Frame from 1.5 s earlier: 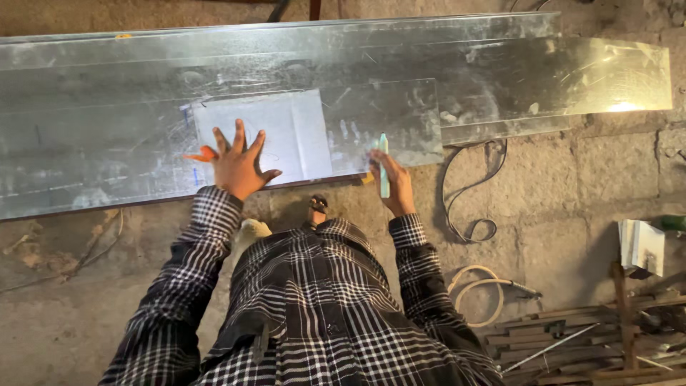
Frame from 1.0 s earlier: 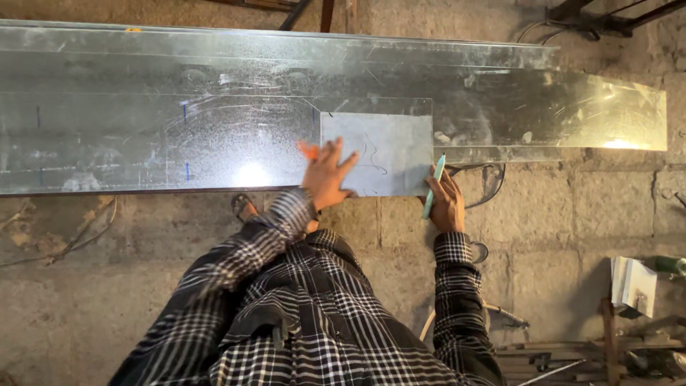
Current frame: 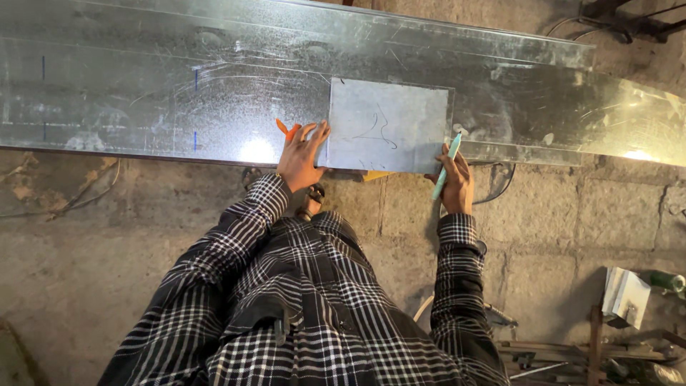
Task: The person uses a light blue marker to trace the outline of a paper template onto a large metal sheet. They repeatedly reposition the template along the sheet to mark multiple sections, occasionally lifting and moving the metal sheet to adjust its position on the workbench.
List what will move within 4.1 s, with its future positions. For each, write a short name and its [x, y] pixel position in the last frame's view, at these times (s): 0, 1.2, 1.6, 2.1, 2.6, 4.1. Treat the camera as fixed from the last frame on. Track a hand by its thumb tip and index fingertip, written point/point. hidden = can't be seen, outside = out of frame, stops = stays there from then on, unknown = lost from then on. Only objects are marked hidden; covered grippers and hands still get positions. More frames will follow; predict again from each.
light blue marker: [447, 166] [483, 146] [472, 124] [478, 147] [466, 166] [491, 195]
pale rectangular template: [387, 127] [409, 132] [413, 128] [423, 129] [430, 132] [264, 188]
left hand: [326, 169]/[324, 120] [357, 180]/[365, 133] [377, 169]/[394, 136] [374, 170]/[391, 138] [373, 169]/[388, 137] [336, 158]/[343, 142]
right hand: [429, 175]/[439, 155] [489, 141]/[482, 129] [462, 109]/[463, 106] [473, 134]/[467, 134] [454, 159]/[457, 155] [497, 179]/[509, 158]

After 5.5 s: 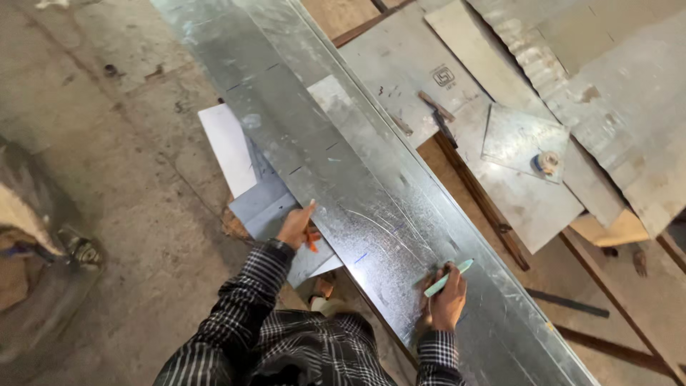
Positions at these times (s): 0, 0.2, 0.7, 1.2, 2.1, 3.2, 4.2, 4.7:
light blue marker: [448, 278] [462, 283] [575, 349] hidden hidden outside [472, 384] [495, 316]
long metal strip with blue marks: [316, 177] [323, 167] [332, 169] [496, 178] [557, 320] [469, 281] [460, 272] [447, 270]
left hand: [314, 201]/[318, 214] [319, 205]/[325, 207] [288, 176]/[291, 166] [352, 154]/[373, 131] [564, 195]/[562, 191] [430, 344]/[430, 350] [350, 212]/[347, 218] [281, 376]/outside
right hand: [440, 271]/[447, 264] [454, 273]/[460, 269] [563, 321]/[566, 330] [656, 310]/[661, 318] outside outside [465, 366]/[473, 384] [479, 299]/[497, 316]

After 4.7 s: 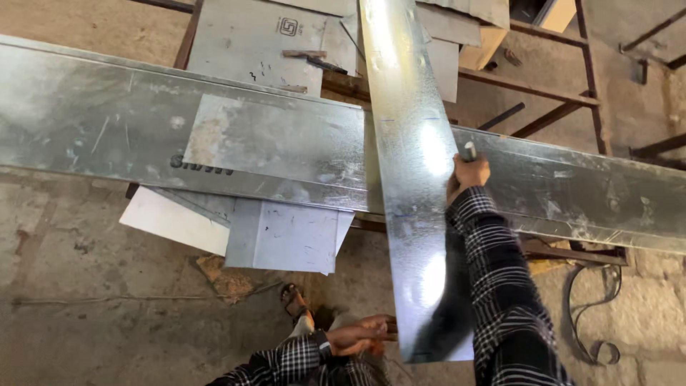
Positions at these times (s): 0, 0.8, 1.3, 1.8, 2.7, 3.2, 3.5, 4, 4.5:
light blue marker: [469, 151] [425, 243] [411, 252] [381, 226] [378, 179] [393, 242] [344, 273] [358, 263] [332, 229]
pale rectangular template: [282, 236] [282, 236] [282, 236] [282, 236] [282, 236] [282, 236] [281, 239] [249, 236] [235, 179]
long metal strip with blue marks: [413, 161] [324, 172] [102, 131] [43, 126] stops
long metal strip with stained end: [514, 182] [514, 182] [514, 182] [418, 170] [421, 181] [404, 190] stops
left hand: [385, 319]/[400, 321] [257, 302]/[260, 282] outside unknown
right hand: [452, 150]/[470, 151] [410, 227]/[399, 230] [401, 240]/[397, 236] [367, 210]/[374, 212] [359, 174]/[392, 155] [382, 223]/[389, 227] [331, 268]/[344, 263] [333, 268]/[343, 261] [311, 237]/[327, 219]

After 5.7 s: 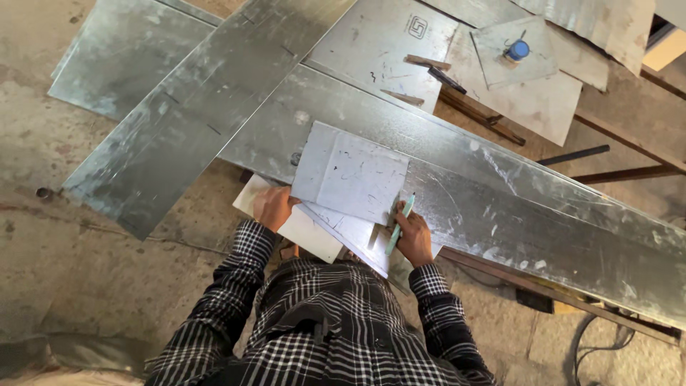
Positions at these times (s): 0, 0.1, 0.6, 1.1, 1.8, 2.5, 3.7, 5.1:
light blue marker: [400, 223] [402, 223] [401, 228] [405, 243] [403, 241] [401, 244] [429, 195] [447, 261]
pale rectangular template: [349, 173] [349, 172] [350, 175] [349, 188] [347, 186] [346, 188] [342, 189] [396, 204]
long metal strip with blue marks: [204, 102] [204, 102] [204, 102] [204, 102] [204, 102] [204, 102] [204, 102] [377, 143]
left hand: [298, 199]/[292, 197] [297, 197]/[291, 198] [294, 194]/[290, 194] [293, 213]/[287, 216] [287, 212]/[282, 211] [284, 213]/[278, 215] [364, 220]/[376, 187] [398, 203]/[416, 182]
right hand: [388, 229]/[396, 215] [387, 229]/[396, 215] [392, 226]/[395, 218] [392, 245]/[397, 228] [390, 243]/[395, 223] [389, 244]/[395, 239] [417, 183]/[421, 179] [438, 249]/[438, 246]

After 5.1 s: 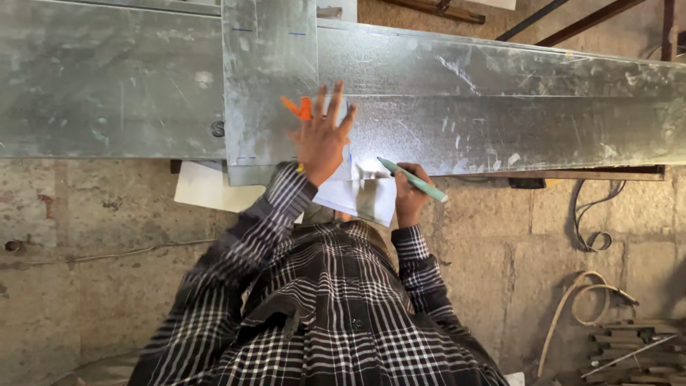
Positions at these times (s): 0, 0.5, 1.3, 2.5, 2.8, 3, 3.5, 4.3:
light blue marker: [413, 179] [364, 168] [412, 180] [399, 170] stops
pale rectangular template: [341, 139] [341, 139] [300, 149] [327, 142] [330, 141] [330, 137] stops
long metal strip with blue marks: [270, 75] [281, 63] outside stops
left hand: [343, 135]/[352, 105] [261, 161]/[229, 162] [240, 187]/[240, 191] [272, 177]/[237, 154] [283, 186]/[270, 143] [285, 185]/[273, 146] [287, 182]/[270, 138] [287, 182]/[267, 139]
right hand: [400, 170]/[400, 166] [354, 173]/[358, 156] [405, 177]/[404, 174] [378, 187]/[392, 155] [384, 182]/[392, 165] [388, 173]/[390, 160] stops

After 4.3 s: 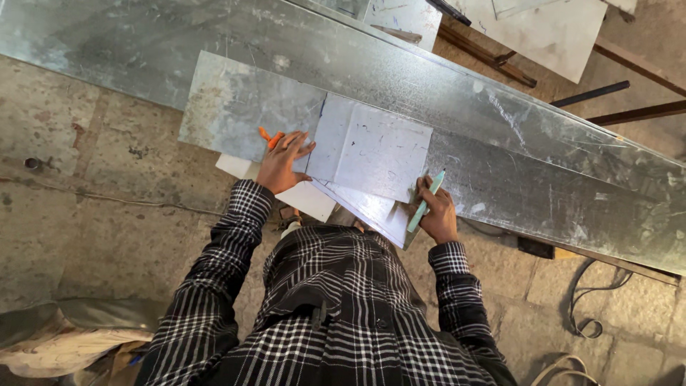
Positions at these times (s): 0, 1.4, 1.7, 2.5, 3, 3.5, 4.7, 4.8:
light blue marker: [426, 200] [425, 201] [433, 197] [451, 151] [436, 202] [434, 208] [508, 226] [508, 225]
pale rectangular template: [369, 148] [368, 147] [366, 148] [362, 149] [360, 149] [359, 148] [460, 186] [460, 185]
left hand: [312, 181]/[306, 134] [307, 181]/[307, 140] [308, 182]/[312, 141] [379, 189]/[391, 151] [377, 189]/[389, 153] [377, 189]/[388, 153] [410, 218]/[419, 172] [401, 214]/[411, 171]
right hand: [410, 206]/[418, 186] [408, 206]/[416, 182] [422, 194]/[426, 179] [440, 141]/[443, 139] [429, 193]/[430, 189] [424, 200]/[427, 197] [490, 234]/[503, 217] [489, 233]/[502, 216]

